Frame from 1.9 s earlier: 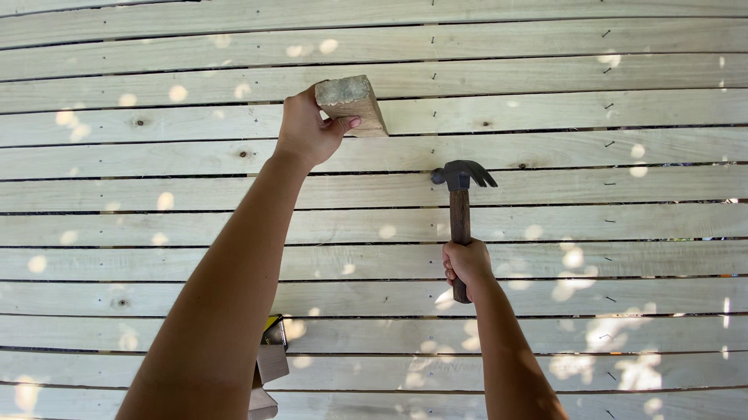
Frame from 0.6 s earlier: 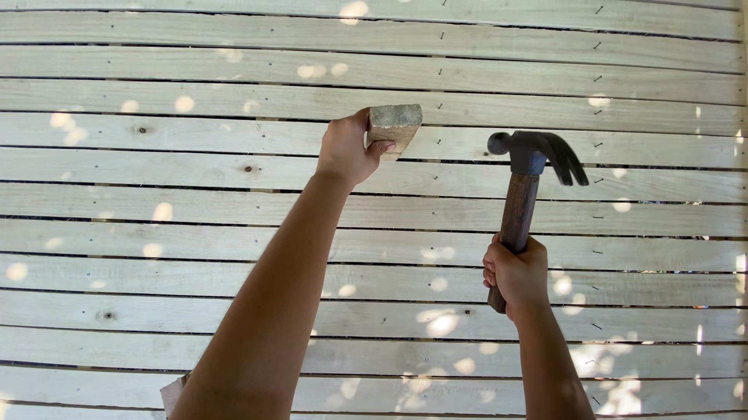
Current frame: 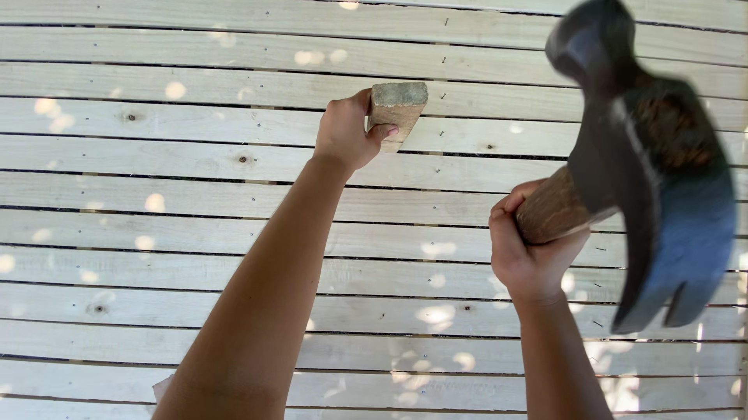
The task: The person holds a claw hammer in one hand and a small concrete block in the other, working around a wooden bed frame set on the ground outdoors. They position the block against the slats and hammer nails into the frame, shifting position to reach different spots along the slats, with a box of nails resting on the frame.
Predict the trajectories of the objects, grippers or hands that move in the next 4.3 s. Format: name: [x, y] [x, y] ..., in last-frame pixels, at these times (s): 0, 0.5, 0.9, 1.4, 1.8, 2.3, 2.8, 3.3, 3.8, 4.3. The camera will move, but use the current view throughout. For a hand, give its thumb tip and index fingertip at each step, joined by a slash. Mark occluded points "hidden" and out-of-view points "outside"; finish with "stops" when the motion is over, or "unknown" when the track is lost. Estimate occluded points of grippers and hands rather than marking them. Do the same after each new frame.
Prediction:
claw hammer with wooden handle: [602, 181] [570, 163] [500, 179] [451, 198] [461, 290] [336, 370] outside outside outside outside
small tan block with gray end: [397, 111] [404, 108] [405, 104] [362, 171] [322, 235] outside outside outside outside outside
right hand: [505, 215]/[512, 215] [489, 208]/[497, 207] [460, 219]/[463, 222] [440, 238]/[444, 242] [438, 326]/[443, 337] outside/[305, 411] outside outside outside outside

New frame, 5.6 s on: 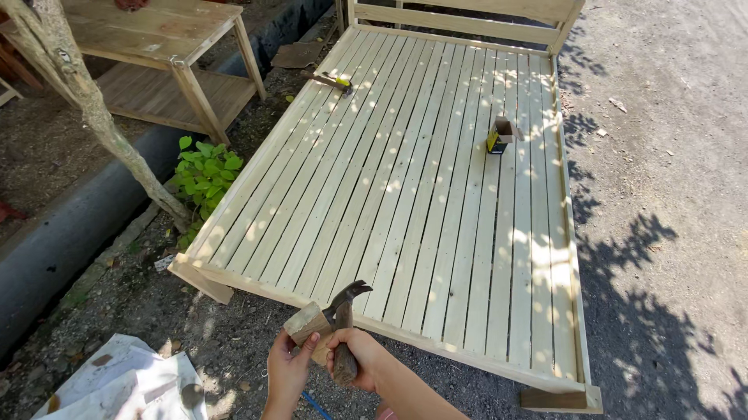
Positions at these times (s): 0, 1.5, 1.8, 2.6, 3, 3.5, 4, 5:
claw hammer with wooden handle: [344, 324] [347, 312] [401, 317] [523, 333] [548, 327] [547, 321] [562, 312] [544, 274]
small tan block with gray end: [311, 329] [332, 291] [374, 294] [454, 286] [470, 265] [458, 250] [451, 245] [469, 241]
left hand: [316, 330]/[306, 317] [337, 306]/[336, 281] [377, 304]/[373, 279] [460, 285]/[441, 269] [474, 269]/[464, 252] [460, 254]/[455, 239] [457, 243]/[444, 229] [477, 246]/[466, 230]
right hand: [330, 342]/[332, 345] [326, 327]/[323, 332] [378, 329]/[375, 334] [504, 329]/[505, 338] [527, 326]/[530, 337] [526, 330]/[530, 332] [545, 318]/[548, 322] [526, 285]/[532, 287]

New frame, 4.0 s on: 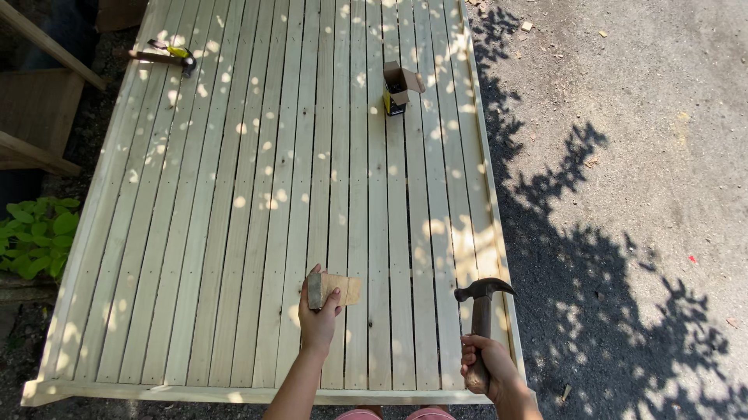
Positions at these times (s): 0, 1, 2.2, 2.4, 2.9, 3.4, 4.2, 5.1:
claw hammer with wooden handle: [482, 323] [458, 277] [468, 301] [470, 300] [467, 290] [467, 256] [508, 279] [476, 293]
small tan block with gray end: [333, 291] [356, 275] [352, 274] [352, 274] [365, 270] [364, 250] [336, 278] [346, 265]
left hand: [338, 288]/[322, 267] [366, 279]/[350, 260] [359, 282]/[346, 256] [361, 282]/[349, 255] [372, 279]/[359, 255] [371, 261]/[356, 235] [341, 283]/[322, 261] [351, 276]/[331, 253]
right hand: [464, 337]/[468, 340] [440, 296]/[448, 297] [455, 318]/[459, 319] [457, 317]/[461, 319] [453, 307]/[459, 309] [453, 277]/[456, 277] [476, 305]/[481, 297] [448, 314]/[453, 314]

